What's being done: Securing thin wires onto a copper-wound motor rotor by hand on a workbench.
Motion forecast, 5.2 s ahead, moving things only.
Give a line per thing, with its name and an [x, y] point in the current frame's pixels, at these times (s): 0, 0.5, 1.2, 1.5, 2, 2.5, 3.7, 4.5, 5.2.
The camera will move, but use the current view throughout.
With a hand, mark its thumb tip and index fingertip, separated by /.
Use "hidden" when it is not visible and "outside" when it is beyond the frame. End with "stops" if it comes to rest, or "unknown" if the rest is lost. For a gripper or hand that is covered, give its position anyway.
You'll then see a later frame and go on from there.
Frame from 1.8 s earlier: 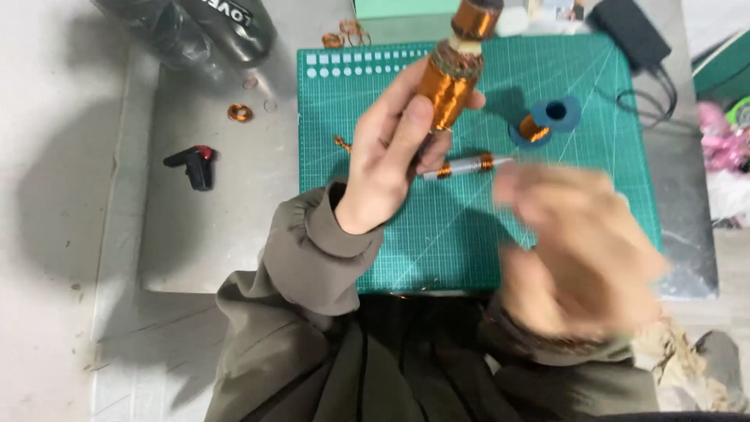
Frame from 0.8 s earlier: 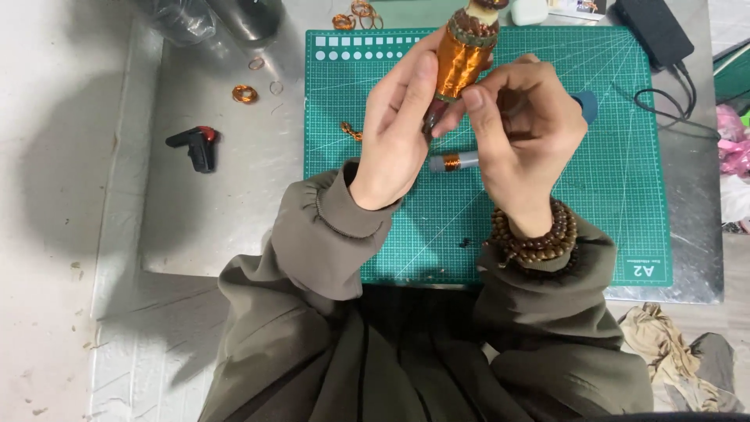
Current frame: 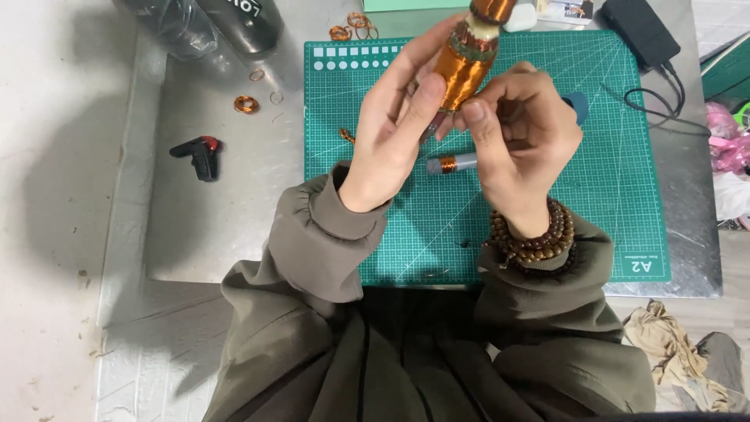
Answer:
left hand: [433, 93]/[453, 28] [435, 96]/[460, 42] [437, 104]/[456, 29] [440, 107]/[454, 34] [450, 110]/[456, 43] [425, 95]/[449, 37] [437, 104]/[458, 38] [433, 103]/[454, 42] [433, 94]/[459, 44]

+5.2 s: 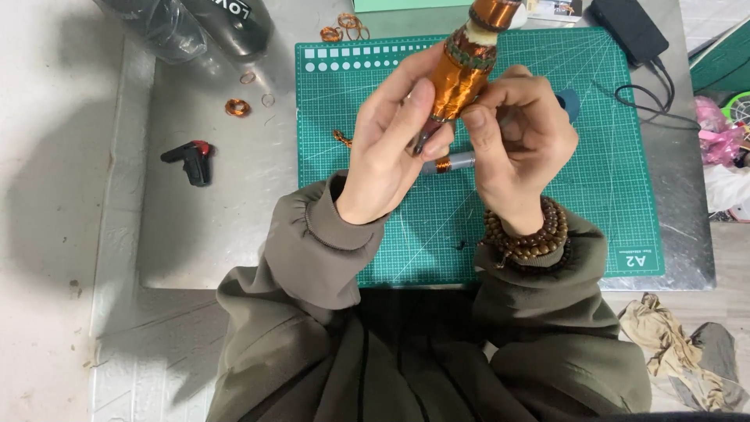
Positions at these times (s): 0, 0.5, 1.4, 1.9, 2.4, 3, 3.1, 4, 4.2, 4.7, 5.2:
thin copper wire strand: hidden hidden [459, 113] [460, 111] [476, 120] [476, 134] [479, 137] [496, 98] [493, 99] [474, 111] hidden
left hand: [425, 97]/[450, 46] [419, 94]/[449, 48] [430, 105]/[455, 51] [431, 94]/[462, 55] [431, 107]/[452, 52] [424, 111]/[444, 47] [416, 103]/[441, 40] [419, 108]/[438, 36] [425, 113]/[448, 41] [426, 110]/[445, 35] [437, 118]/[452, 37]
right hand: [473, 109]/[481, 107] [470, 107]/[480, 108] [469, 110]/[478, 112] [471, 106]/[480, 109] [471, 119]/[485, 119] [470, 135]/[479, 135] [472, 137]/[479, 135] [494, 90]/[503, 103] [488, 98]/[495, 105] [477, 105]/[485, 116] [479, 115]/[486, 121]

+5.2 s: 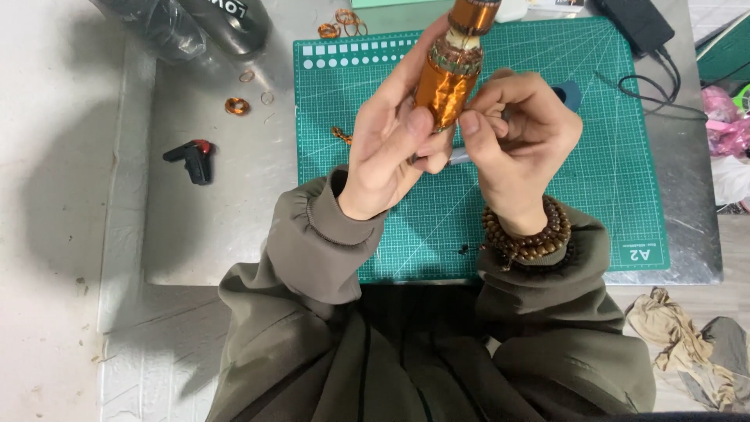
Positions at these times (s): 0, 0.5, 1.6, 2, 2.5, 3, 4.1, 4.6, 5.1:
copper-wound motor rotor: [449, 79] [455, 79] [456, 78] [461, 71] [452, 76] [454, 69] [455, 80] [452, 75] [464, 81]
left hand: [426, 115]/[440, 33] [435, 119]/[447, 39] [426, 112]/[447, 55] [424, 107]/[448, 45] [439, 113]/[450, 53] [425, 102]/[443, 42] [427, 101]/[449, 55] [424, 99]/[445, 52] [434, 109]/[451, 44]

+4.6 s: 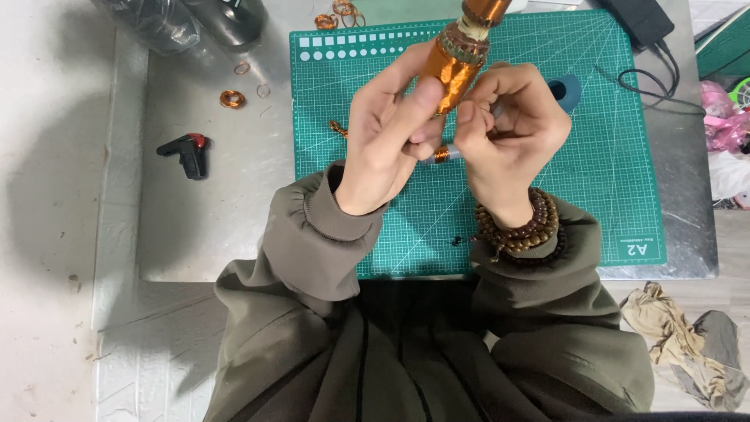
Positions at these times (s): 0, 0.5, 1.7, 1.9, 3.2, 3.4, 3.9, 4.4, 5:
copper-wound motor rotor: [455, 64] [468, 71] [447, 52] [437, 46] [467, 73] [476, 79] [425, 87] [375, 83] [316, 61]
thin copper wire strand: hidden hidden [481, 110] [469, 101] hidden hidden [471, 90] [513, 93] [493, 76]
left hand: [425, 90]/[448, 40] [437, 100]/[455, 32] [427, 101]/[424, 19] [425, 101]/[417, 14] [456, 113]/[459, 42] [460, 118]/[469, 54] [419, 128]/[406, 60] [377, 128]/[348, 52] [330, 114]/[269, 35]
right hand: [469, 97]/[476, 107] [471, 99]/[485, 114] [475, 97]/[481, 108] [484, 88]/[488, 103] [457, 103]/[470, 115] [467, 106]/[469, 110] [501, 68]/[496, 87] [593, 77]/[584, 90] outside

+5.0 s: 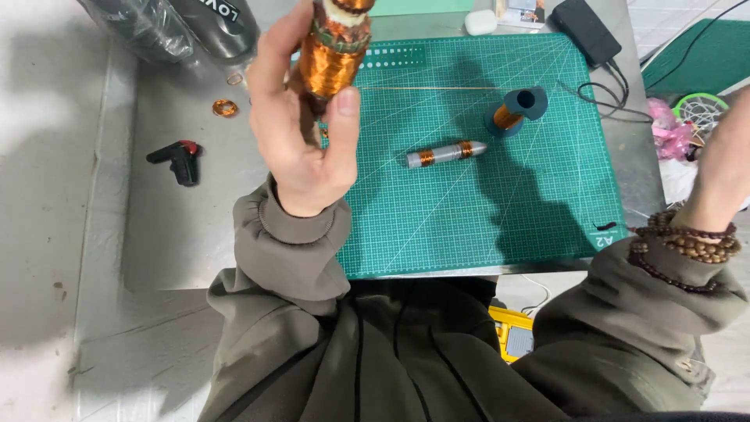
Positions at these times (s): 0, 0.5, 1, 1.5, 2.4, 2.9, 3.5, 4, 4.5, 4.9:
copper-wound motor rotor: [334, 50] [266, 26] [412, 62] [445, 82] [426, 68] [423, 58] [427, 61] [425, 63] [433, 52] [427, 57]
thin copper wire strand: [469, 88] [390, 71] [409, 80] [461, 105] [459, 111] [429, 97] [440, 94] [444, 88] [444, 85] [439, 93]
left hand: [343, 98]/[296, 26] [290, 68]/[225, 4] [405, 101]/[399, 36] [436, 113]/[441, 67] [401, 107]/[416, 36] [410, 100]/[399, 28] [401, 88]/[417, 23] [402, 90]/[421, 33] [409, 89]/[421, 29] [410, 92]/[421, 36]
right hand: [725, 113]/[716, 118] [705, 121]/[698, 125] [613, 95]/[614, 51] [455, 109]/[458, 114] [475, 109]/[477, 111] [430, 103]/[431, 99] [442, 89]/[450, 98] stops

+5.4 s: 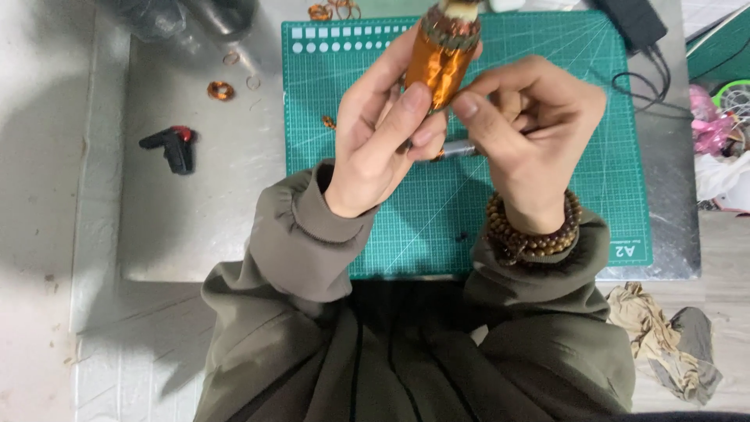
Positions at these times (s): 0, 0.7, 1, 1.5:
copper-wound motor rotor: [442, 53] [435, 55] [440, 58] [450, 78]
thin copper wire strand: [457, 96] [451, 102] [462, 109] [487, 114]
left hand: [416, 101]/[432, 23] [414, 99]/[429, 18] [422, 101]/[431, 17] [431, 132]/[434, 39]
right hand: [460, 88]/[468, 100] [460, 99]/[465, 100] [464, 106]/[475, 110] [475, 96]/[484, 112]

